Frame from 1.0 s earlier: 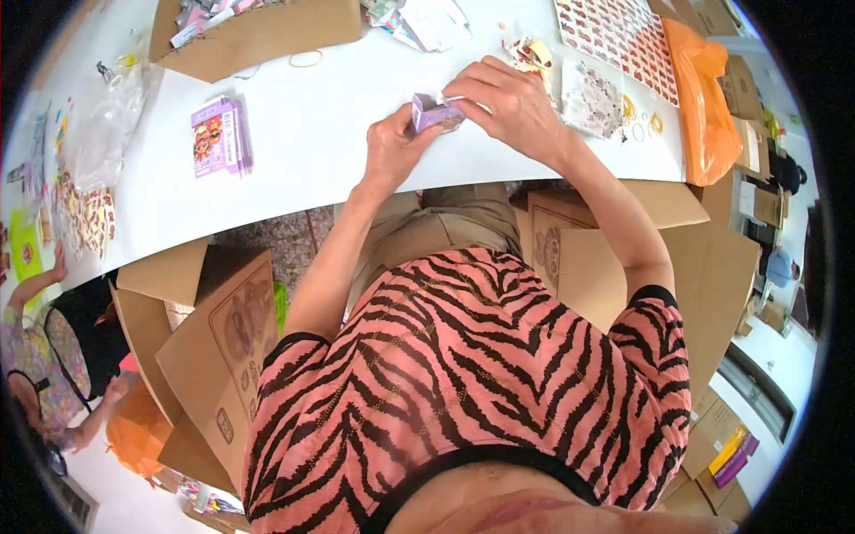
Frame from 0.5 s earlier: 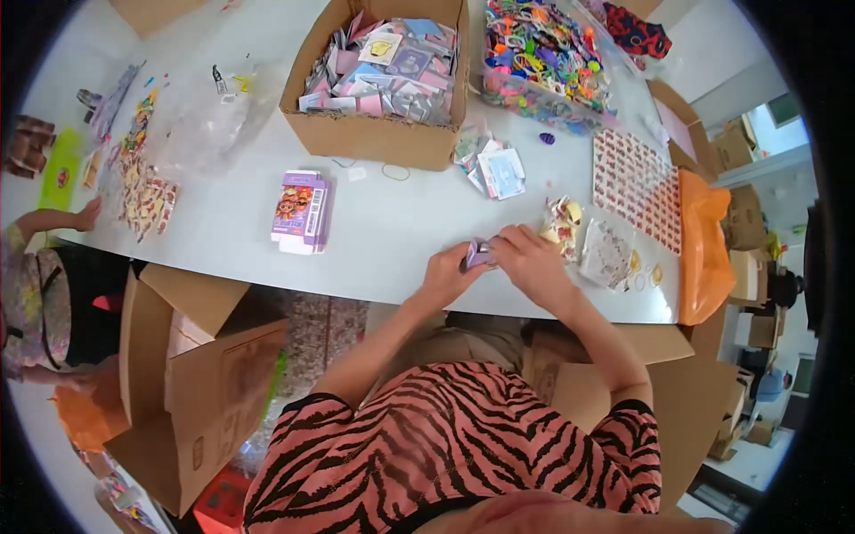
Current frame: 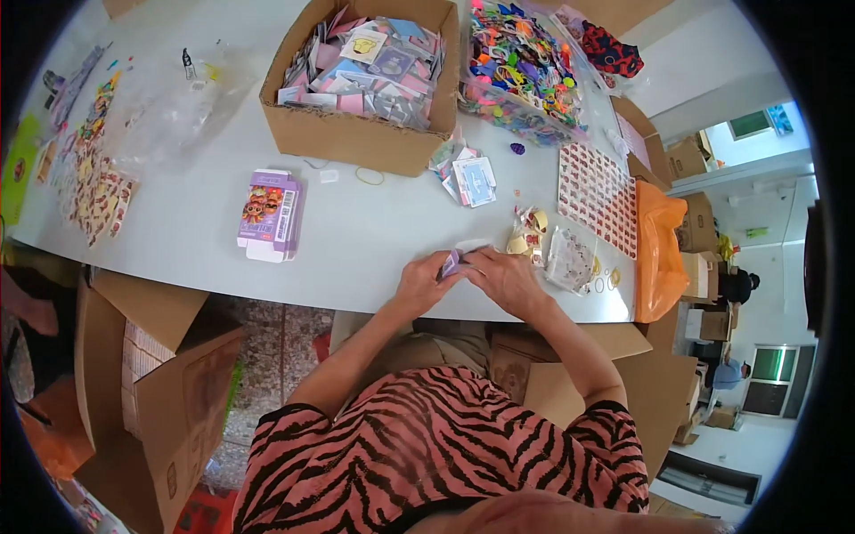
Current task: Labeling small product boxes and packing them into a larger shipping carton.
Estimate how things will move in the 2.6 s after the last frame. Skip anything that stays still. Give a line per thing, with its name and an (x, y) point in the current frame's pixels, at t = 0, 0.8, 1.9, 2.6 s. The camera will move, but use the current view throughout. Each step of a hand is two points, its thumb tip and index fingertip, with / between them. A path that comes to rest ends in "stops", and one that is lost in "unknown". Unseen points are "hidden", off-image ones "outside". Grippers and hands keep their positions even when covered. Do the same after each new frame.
small purple product box: (453, 263) (461, 264) (439, 250) (485, 308)
left hand: (458, 274)/(450, 260) (462, 277)/(458, 258) (439, 267)/(435, 255) (472, 321)/(460, 263)
right hand: (466, 272)/(473, 267) (485, 266)/(475, 254) (489, 268)/(489, 245) (505, 309)/(505, 281)

